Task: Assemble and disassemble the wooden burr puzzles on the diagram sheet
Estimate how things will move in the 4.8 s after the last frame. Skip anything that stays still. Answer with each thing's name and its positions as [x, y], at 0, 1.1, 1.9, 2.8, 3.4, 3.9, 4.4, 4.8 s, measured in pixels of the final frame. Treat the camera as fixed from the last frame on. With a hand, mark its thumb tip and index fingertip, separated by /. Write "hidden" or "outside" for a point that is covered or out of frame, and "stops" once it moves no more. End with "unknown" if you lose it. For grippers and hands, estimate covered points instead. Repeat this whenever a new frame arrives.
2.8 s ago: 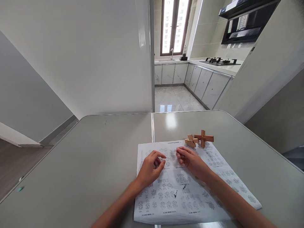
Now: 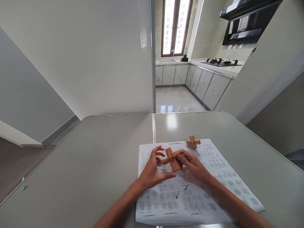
dark wooden burr puzzle's slotted slat: [173, 158] [168, 162] stops
left hand: [175, 176]/[164, 147] [171, 179]/[166, 154] [174, 176]/[169, 151] [171, 177]/[167, 151] [171, 178]/[167, 153] [171, 177]/[167, 152] [171, 178]/[167, 152] [168, 169]/[168, 152]
right hand: [178, 156]/[172, 158] [175, 162]/[173, 162] stops

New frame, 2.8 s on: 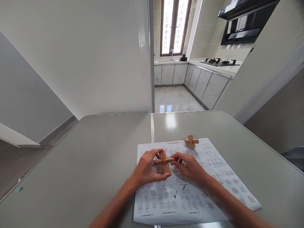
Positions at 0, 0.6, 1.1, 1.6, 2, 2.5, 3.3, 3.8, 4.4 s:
dark wooden burr puzzle's slotted slat: [167, 161] [167, 161] [166, 162] [166, 162] [166, 160] [165, 159] [167, 157] [171, 153] [165, 159]
left hand: [169, 176]/[165, 151] [169, 178]/[166, 153] [169, 177]/[165, 152] [169, 177]/[165, 152] [166, 168]/[166, 152] [168, 177]/[165, 149] [168, 169]/[164, 146] [164, 157]/[163, 165] [173, 177]/[164, 148]
right hand: [172, 161]/[172, 163] [172, 162]/[172, 164] [172, 162]/[171, 164] [172, 163]/[171, 165] [173, 161]/[171, 164] [171, 163]/[169, 169] [172, 160]/[173, 170] [177, 158]/[180, 168] [173, 162]/[173, 171]

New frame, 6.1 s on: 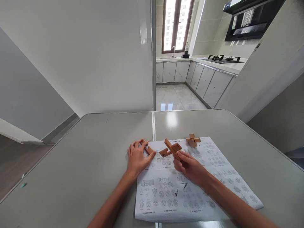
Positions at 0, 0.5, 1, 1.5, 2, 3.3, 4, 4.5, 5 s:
dark wooden burr puzzle's slotted slat: [172, 149] [169, 152] [173, 151] [171, 144] [159, 147] [151, 143] stops
dark notched wooden slat: [166, 152] [165, 154] [166, 156] [149, 138] [137, 146] [140, 149] stops
light wooden burr puzzle's key bar: [193, 140] [193, 140] [193, 140] [193, 140] [193, 140] [193, 140] [192, 138] [172, 147] [164, 154]
left hand: [154, 152]/[150, 142] [164, 159]/[165, 156] [164, 158]/[163, 163] [148, 142]/[147, 148] [137, 148]/[136, 155] [139, 150]/[138, 156] [162, 154]/[161, 157] [166, 156]/[162, 146] [168, 159]/[166, 150]
right hand: [177, 152]/[179, 159] [175, 155]/[176, 162] [179, 154]/[178, 160] [176, 149]/[174, 155] [161, 148]/[164, 154] [160, 149]/[164, 155] [196, 139]/[197, 142] [176, 146]/[178, 151] [170, 157]/[170, 159]

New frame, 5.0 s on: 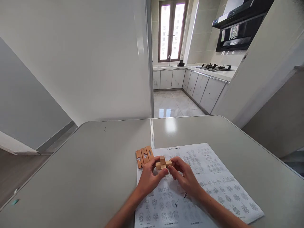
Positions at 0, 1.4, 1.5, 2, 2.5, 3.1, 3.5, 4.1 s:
light wooden burr puzzle's key bar: [163, 163] [163, 161] [163, 162] [166, 166] [169, 168] [167, 168] [167, 167] [167, 170]
left hand: [167, 168]/[166, 159] [165, 164]/[164, 154] [165, 165]/[166, 156] [166, 165]/[171, 160] [173, 175]/[171, 160] [175, 179]/[170, 158] stops
right hand: [170, 166]/[169, 168] [169, 164]/[167, 164] [171, 163]/[169, 164] [172, 164]/[172, 168] [172, 164]/[177, 174] [173, 161]/[179, 173] [172, 160]/[176, 173] [171, 161]/[174, 174]

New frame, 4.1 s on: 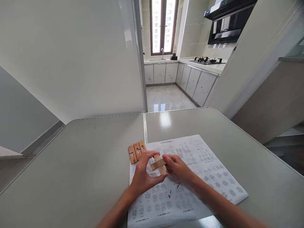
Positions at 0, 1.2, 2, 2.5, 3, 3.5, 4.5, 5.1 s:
light wooden burr puzzle's key bar: [159, 164] [166, 150] [159, 163] [152, 168] [152, 165] [151, 151] [143, 150] [141, 148]
light notched wooden block: hidden [169, 148] [155, 159] [148, 159] [131, 154] stops
left hand: [166, 173]/[160, 155] [145, 151]/[138, 142] [157, 161]/[157, 159] [149, 155]/[148, 159] [128, 144]/[128, 151] [129, 145]/[129, 151] [130, 147]/[129, 150] [127, 145]/[127, 149]
right hand: [163, 155]/[167, 168] [173, 144]/[177, 160] [162, 159]/[169, 170] [158, 169]/[155, 168] [160, 167]/[155, 163] [156, 154]/[156, 155] [144, 153]/[145, 153] [159, 152]/[158, 156]

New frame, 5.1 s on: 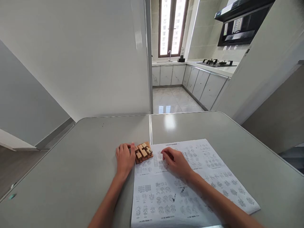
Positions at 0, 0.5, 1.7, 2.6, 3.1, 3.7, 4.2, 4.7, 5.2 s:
left hand: [133, 144]/[132, 148] [127, 146]/[130, 146] [128, 147]/[130, 151] [129, 147]/[130, 150] [129, 147]/[131, 150] [129, 147]/[132, 151] [130, 147]/[132, 151] [130, 147]/[133, 151] [146, 154]/[141, 142]

